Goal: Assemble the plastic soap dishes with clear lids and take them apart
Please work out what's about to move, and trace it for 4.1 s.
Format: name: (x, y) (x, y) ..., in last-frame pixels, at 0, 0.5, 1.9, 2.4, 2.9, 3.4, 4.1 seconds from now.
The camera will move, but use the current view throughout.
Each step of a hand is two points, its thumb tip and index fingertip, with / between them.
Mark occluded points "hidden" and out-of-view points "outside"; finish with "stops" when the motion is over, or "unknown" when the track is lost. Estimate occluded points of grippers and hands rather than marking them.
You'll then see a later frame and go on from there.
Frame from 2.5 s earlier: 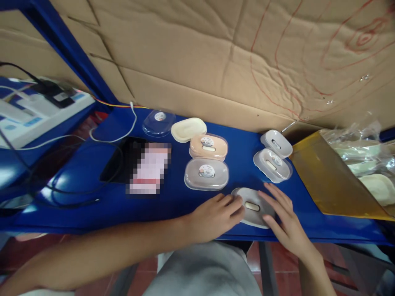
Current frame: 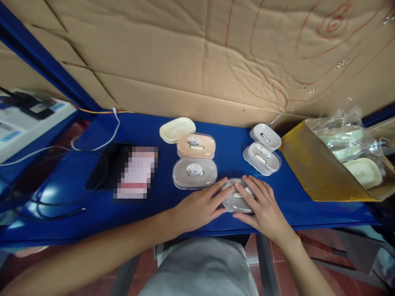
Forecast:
gray slotted soap tray: (238, 197) (238, 197) (240, 198) (229, 158) (229, 148) stops
clear lid with sticker: (238, 193) (238, 194) (240, 195) (229, 155) (230, 145) stops
gray slotted soap tray: (265, 136) (265, 136) (265, 136) (265, 136) (263, 134) (257, 167) (261, 194)
cream soap dish base: (177, 129) (177, 129) (177, 129) (177, 129) (178, 126) (173, 125) (228, 194)
left hand: (225, 208)/(234, 188) (225, 209)/(235, 189) (226, 208)/(233, 187) (178, 143)/(187, 133) (173, 144)/(176, 134) (166, 131)/(166, 132) (209, 211)/(218, 207)
right hand: (234, 213)/(236, 184) (236, 217)/(235, 187) (236, 213)/(233, 186) (223, 165)/(229, 148) (253, 136)/(259, 123) (257, 180)/(253, 156) (260, 210)/(261, 187)

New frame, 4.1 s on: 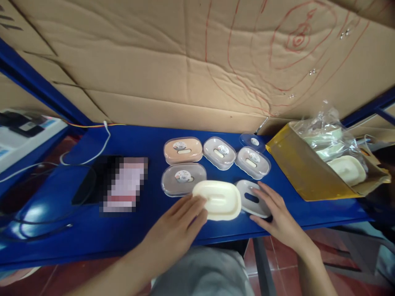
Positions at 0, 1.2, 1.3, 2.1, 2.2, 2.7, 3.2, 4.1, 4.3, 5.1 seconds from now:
gray slotted soap tray: (252, 198) (230, 201) (230, 200) (230, 202) (230, 202) (228, 204) (230, 201) (228, 206) (226, 206) (225, 208)
cream soap dish base: (217, 200) (231, 202) (231, 201) (230, 202) (230, 202) (228, 204) (230, 202) (228, 205) (225, 206) (224, 207)
left hand: (197, 219)/(207, 214) (219, 213)/(225, 196) (220, 214)/(224, 197) (217, 215)/(223, 196) (217, 216)/(221, 200) (214, 219)/(213, 211) (217, 221)/(222, 201) (211, 217)/(221, 220) (209, 217)/(216, 222) (211, 226)/(215, 225)
right hand: (252, 214)/(252, 191) (234, 221)/(228, 203) (233, 221)/(227, 202) (240, 222)/(245, 198) (240, 223)/(244, 199) (240, 224)/(238, 209) (240, 229)/(244, 202) (241, 230)/(239, 216) (241, 229)/(238, 218) (240, 228)/(238, 221)

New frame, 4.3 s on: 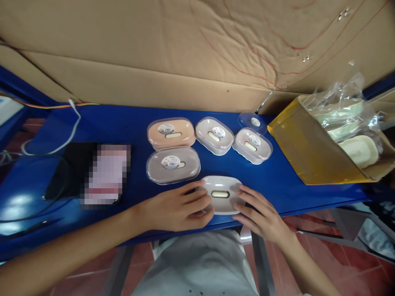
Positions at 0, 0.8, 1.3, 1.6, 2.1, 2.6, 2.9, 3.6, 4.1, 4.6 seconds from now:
gray slotted soap tray: (221, 194) (220, 196) (219, 197) (219, 197) (218, 197) (214, 186) (214, 189) (216, 189) stops
cream soap dish base: (220, 194) (219, 196) (219, 197) (218, 197) (217, 196) (214, 186) hidden hidden hidden hidden
clear lid with sticker: (252, 123) (252, 123) (252, 123) (252, 123) (250, 120) (243, 175) (216, 188) (218, 187) stops
left hand: (202, 207)/(210, 211) (205, 217)/(209, 215) (204, 219)/(210, 217) (204, 214)/(211, 216) (202, 217)/(210, 216) (202, 212)/(214, 213) (199, 209)/(211, 212) (201, 204)/(210, 205) (205, 208)/(216, 205) (206, 208)/(217, 204)
right hand: (237, 216)/(234, 206) (236, 215)/(234, 210) (234, 216)/(231, 212) (252, 208)/(249, 191) (245, 126)/(249, 113) (243, 189)/(240, 164) (222, 207)/(213, 189) (231, 206)/(224, 190) (232, 207)/(226, 193) (230, 207)/(222, 201)

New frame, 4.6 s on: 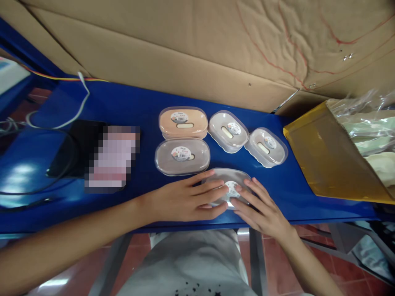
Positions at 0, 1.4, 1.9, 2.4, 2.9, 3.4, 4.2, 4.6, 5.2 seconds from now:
left hand: (213, 206)/(226, 205) (211, 199)/(226, 204) (215, 200)/(232, 201) (215, 202)/(231, 204) (213, 198)/(227, 201) (212, 198)/(226, 201) (210, 199)/(232, 199) (209, 197)/(232, 198) (210, 195)/(231, 194)
right hand: (237, 208)/(231, 202) (239, 208)/(238, 197) (242, 208)/(240, 197) (239, 207)/(238, 196) (239, 206)/(240, 194) (239, 206)/(239, 195) (237, 204)/(237, 188) stops

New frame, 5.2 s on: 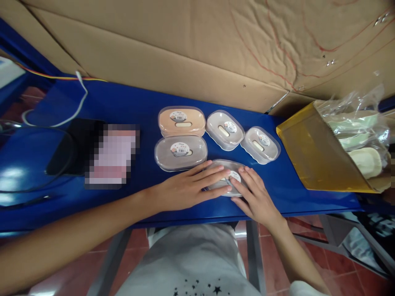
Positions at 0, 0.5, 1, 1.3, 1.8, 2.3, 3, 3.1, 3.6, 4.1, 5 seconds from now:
gray slotted soap tray: (226, 179) (227, 178) (227, 164) stops
clear lid with sticker: (227, 177) (228, 177) (227, 161) (227, 161) (227, 162) (225, 161) (225, 160) (225, 160) (225, 158) (226, 157) hidden
left hand: (208, 190)/(228, 188) (208, 190)/(229, 188) (205, 187)/(227, 186) (203, 184)/(224, 182) (212, 186)/(224, 180) (207, 181)/(225, 174) (208, 182)/(222, 166) (204, 176)/(215, 157) (196, 170)/(201, 148) (188, 164)/(196, 142) (192, 124)/(191, 102)
right hand: (233, 196)/(232, 181) (233, 196)/(231, 180) (236, 180)/(229, 161) (248, 158)/(242, 138) (227, 178)/(222, 151) (217, 181)/(223, 151) (218, 180)/(220, 148) (221, 178)/(218, 148) (224, 174)/(218, 149) (225, 176)/(224, 143) (216, 128)/(220, 106)

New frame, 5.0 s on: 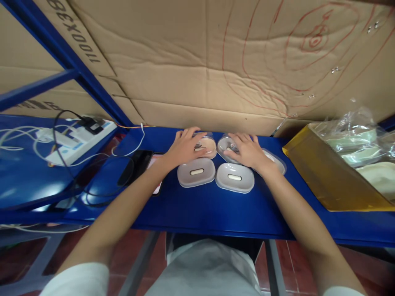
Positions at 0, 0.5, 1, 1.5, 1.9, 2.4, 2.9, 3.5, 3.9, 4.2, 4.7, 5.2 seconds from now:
clear lid with sticker: (233, 145) (230, 138) (242, 139) stops
gray slotted soap tray: (196, 172) (196, 172) (196, 172) (196, 172) (196, 172) (196, 172) (196, 172) (197, 174) (198, 176) (201, 160) (201, 148) (202, 140)
clear lid with sticker: (199, 143) (198, 142) (199, 137) (200, 136) (200, 134) (200, 134) (200, 134) (200, 134) (200, 134) (200, 134) (200, 134) hidden
peach slotted soap tray: (201, 149) (201, 149) (203, 145) (201, 149) (201, 149) (200, 147) (204, 144) (197, 140) (197, 140) (197, 140) (197, 140) hidden
clear lid with sticker: (273, 162) (273, 162) (273, 162) (273, 162) (273, 162) (273, 162) (273, 162) (269, 166) (272, 165) (279, 155) stops
gray slotted soap tray: (272, 164) (272, 164) (272, 164) (272, 164) (272, 164) (272, 164) (272, 164) (272, 164) (270, 168) (264, 172) (261, 169) (260, 158)
left hand: (207, 149)/(206, 134) (206, 154)/(202, 136) (201, 138)/(199, 132) (202, 134)/(199, 130) (199, 151)/(198, 149) (211, 154)/(205, 152) (211, 143)/(210, 141) (206, 168)/(205, 160) (202, 189)/(207, 167) (204, 168)/(209, 159) (202, 157)/(203, 152) (209, 154)/(210, 143)
right hand: (225, 151)/(228, 134) (230, 144)/(227, 129) (216, 151)/(211, 138) (215, 161)/(210, 153) (227, 155)/(226, 153) (223, 159)/(222, 151) (231, 146)/(227, 140) (258, 152)/(258, 148) (266, 163)/(265, 152) (274, 155)/(271, 149) (255, 173)/(255, 166) (263, 163)/(260, 155)

